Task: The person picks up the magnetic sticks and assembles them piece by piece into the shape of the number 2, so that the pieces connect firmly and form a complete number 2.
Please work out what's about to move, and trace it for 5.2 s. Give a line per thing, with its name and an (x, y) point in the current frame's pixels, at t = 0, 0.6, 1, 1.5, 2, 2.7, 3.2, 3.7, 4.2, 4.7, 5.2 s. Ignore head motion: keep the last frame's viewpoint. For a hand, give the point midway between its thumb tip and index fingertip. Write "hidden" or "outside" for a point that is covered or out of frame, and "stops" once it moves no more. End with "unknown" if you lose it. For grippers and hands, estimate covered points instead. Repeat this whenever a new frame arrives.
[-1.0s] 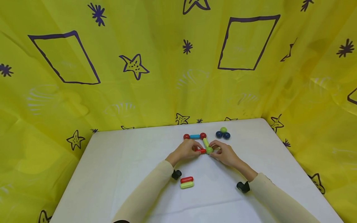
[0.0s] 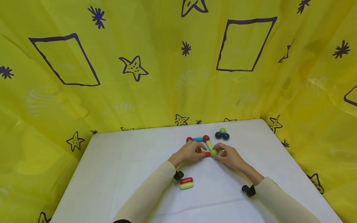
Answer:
dark blue magnetic ball: (218, 136) (218, 136) (218, 136) (218, 136) (219, 135) (218, 135) (216, 132) (203, 135) (192, 146) (192, 152) (194, 152)
left hand: (209, 153) (210, 141) (213, 135) (218, 132) (223, 134) (222, 135) (220, 133) (208, 136) (197, 148) (197, 153) (198, 154)

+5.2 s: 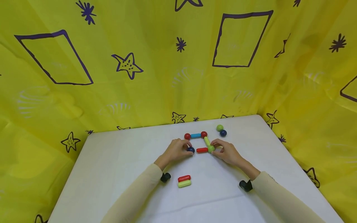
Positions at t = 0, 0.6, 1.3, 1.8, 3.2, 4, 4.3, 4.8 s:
red magnetic stick: (202, 150) (202, 150) (197, 145) stops
dark blue magnetic ball: (191, 150) (192, 149) (188, 145) stops
multicolored magnetic stick and ball assembly: (208, 141) (208, 141) (202, 137) stops
left hand: (195, 152) (196, 151) (191, 145) stops
right hand: (214, 150) (213, 149) (208, 145) (208, 144) (194, 160) (184, 179) stops

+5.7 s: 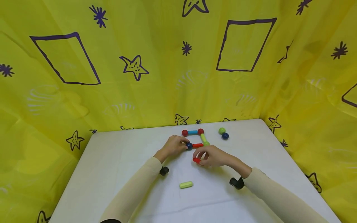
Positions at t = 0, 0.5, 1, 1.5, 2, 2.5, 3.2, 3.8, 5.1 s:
red magnetic stick: (197, 161) (202, 152) (199, 152) (195, 154) (193, 154) stops
right hand: (200, 162) (203, 151) (201, 151) (196, 152) (195, 152) (194, 153) (195, 153) (206, 150) (226, 134)

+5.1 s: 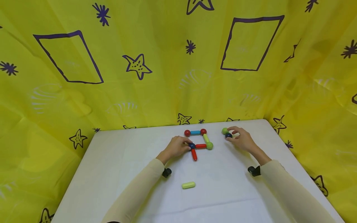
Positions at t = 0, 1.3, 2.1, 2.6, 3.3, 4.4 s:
dark blue magnetic ball: (229, 136) (229, 136) (227, 138) (226, 138) (216, 147) (199, 163)
right hand: (230, 135) (231, 137) (230, 139) (228, 140) (218, 149) (201, 165)

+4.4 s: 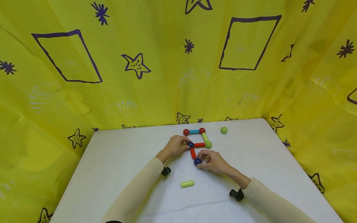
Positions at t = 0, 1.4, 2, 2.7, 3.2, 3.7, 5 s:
lime green magnetic stick: (187, 183) (187, 183) (187, 183) (187, 183) (187, 183) (188, 183) (196, 175)
right hand: (200, 164) (198, 164) (198, 168) (191, 181) (187, 184) (188, 186) (197, 176)

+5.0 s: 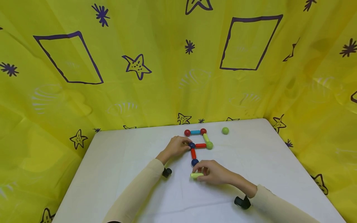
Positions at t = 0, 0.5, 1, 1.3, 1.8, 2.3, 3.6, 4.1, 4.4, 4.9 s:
lime green magnetic stick: (197, 176) (206, 167) (207, 162) stops
right hand: (198, 177) (207, 170) (208, 164) (207, 162) (206, 163) (206, 164) (212, 150) (221, 137) (225, 131) (228, 129)

